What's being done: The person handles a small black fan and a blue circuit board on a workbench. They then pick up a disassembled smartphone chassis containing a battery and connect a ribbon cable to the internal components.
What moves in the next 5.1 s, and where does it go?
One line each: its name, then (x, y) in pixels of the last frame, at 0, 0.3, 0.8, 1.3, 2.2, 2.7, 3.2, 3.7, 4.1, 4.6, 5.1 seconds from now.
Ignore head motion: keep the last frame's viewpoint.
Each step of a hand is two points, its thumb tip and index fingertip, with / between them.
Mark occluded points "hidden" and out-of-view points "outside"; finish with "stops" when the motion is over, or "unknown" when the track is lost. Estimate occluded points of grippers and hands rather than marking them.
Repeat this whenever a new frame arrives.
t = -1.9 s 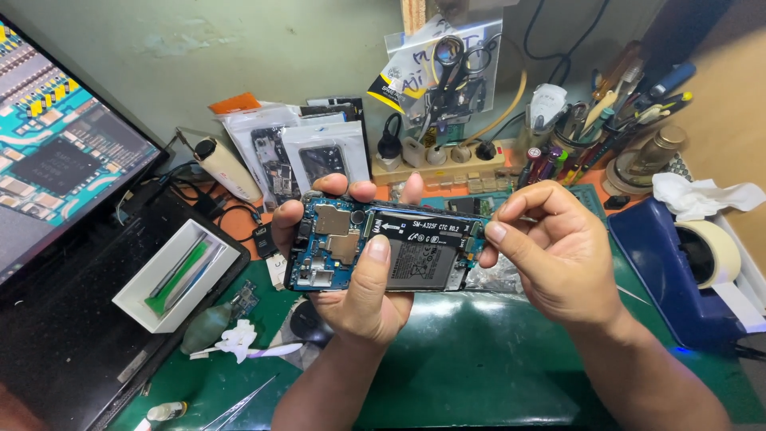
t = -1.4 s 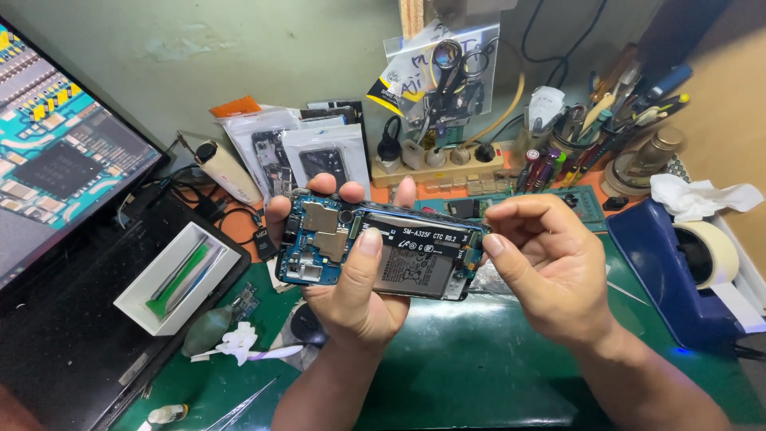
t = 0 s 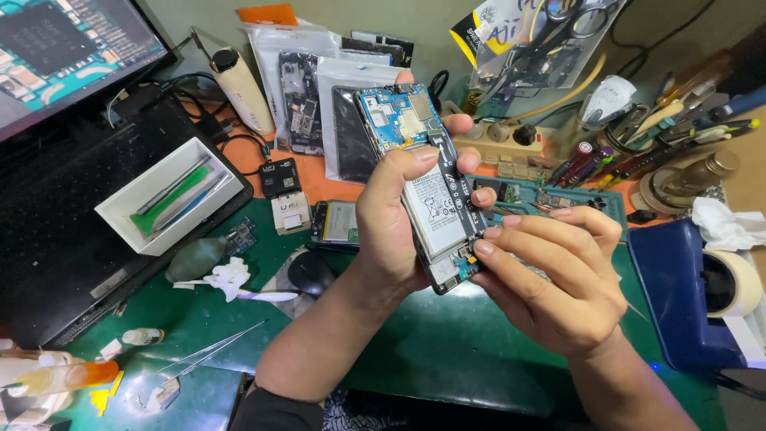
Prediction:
disassembled smartphone chassis with battery: (425, 189) (422, 190) (426, 190) (424, 193) (500, 208) (484, 187) (512, 216) (537, 217) (544, 238) (542, 218) (535, 224)
left hand: (428, 154)/(406, 80) (425, 159)/(402, 80) (424, 161)/(441, 113) (426, 165)/(403, 83) (488, 165)/(516, 98) (471, 146)/(508, 136) (523, 201)/(530, 168) (544, 230)/(569, 199) (544, 253)/(578, 217) (546, 242)/(579, 205) (544, 222)/(562, 192)
right hand: (476, 268)/(478, 249) (472, 265)/(473, 250) (477, 271)/(476, 255) (483, 270)/(467, 270) (564, 224)/(561, 203) (528, 264)/(514, 269) (528, 236)/(534, 199) (539, 245)/(544, 219) (548, 253)/(556, 231) (545, 244)/(553, 223) (538, 234)/(546, 212)

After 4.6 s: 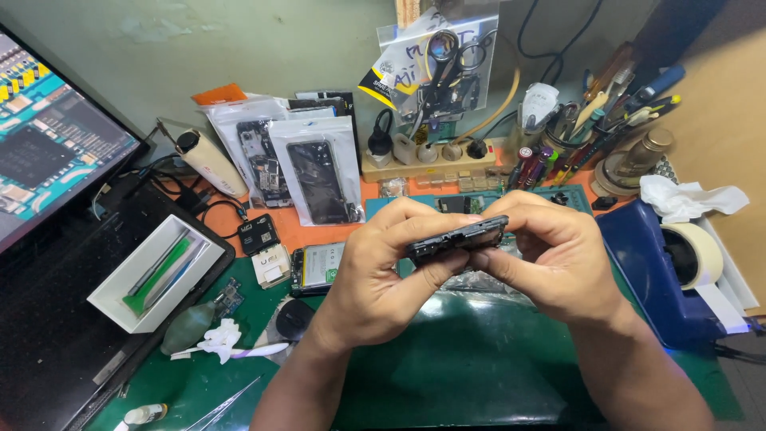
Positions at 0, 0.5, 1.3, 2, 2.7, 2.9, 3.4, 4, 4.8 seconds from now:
disassembled smartphone chassis with battery: (460, 239) (458, 245) (435, 209) (434, 211) (441, 213) (445, 215) (451, 217) (468, 292) (459, 283)
left hand: (462, 262)/(476, 225) (456, 244)/(468, 214) (400, 195)/(411, 175) (403, 198)/(419, 182) (415, 204)/(424, 181) (420, 209)/(427, 182) (426, 207)/(434, 193) (445, 316)/(441, 282) (437, 271)/(431, 263)
right hand: (475, 261)/(477, 240) (470, 252)/(472, 231) (429, 258)/(432, 217) (432, 254)/(434, 218) (436, 251)/(439, 213) (438, 253)/(448, 203) (440, 258)/(459, 192) (483, 333)/(446, 254) (468, 282)/(431, 255)

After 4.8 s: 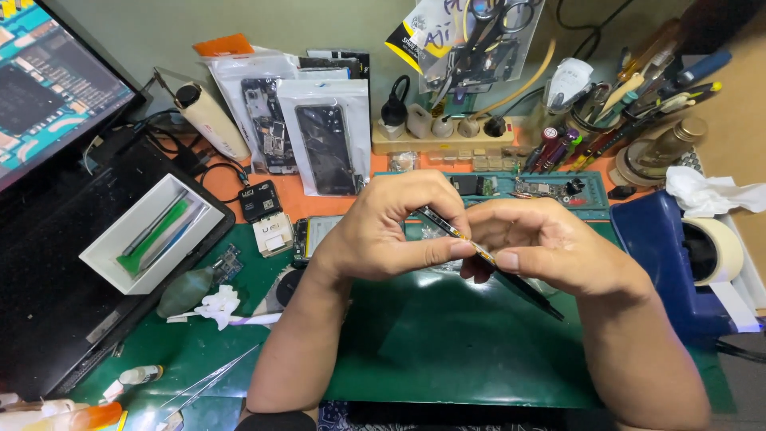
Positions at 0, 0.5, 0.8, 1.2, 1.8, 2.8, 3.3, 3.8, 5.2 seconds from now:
left hand: (469, 247)/(462, 237) (473, 260)/(464, 249) (475, 260)/(464, 248) (479, 264)/(468, 252) (480, 252)/(467, 241) (481, 257)/(470, 246) stops
right hand: (497, 261)/(455, 229) (491, 273)/(459, 248) (492, 276)/(465, 252) (494, 274)/(466, 251) (496, 264)/(469, 246) (497, 268)/(472, 249) stops

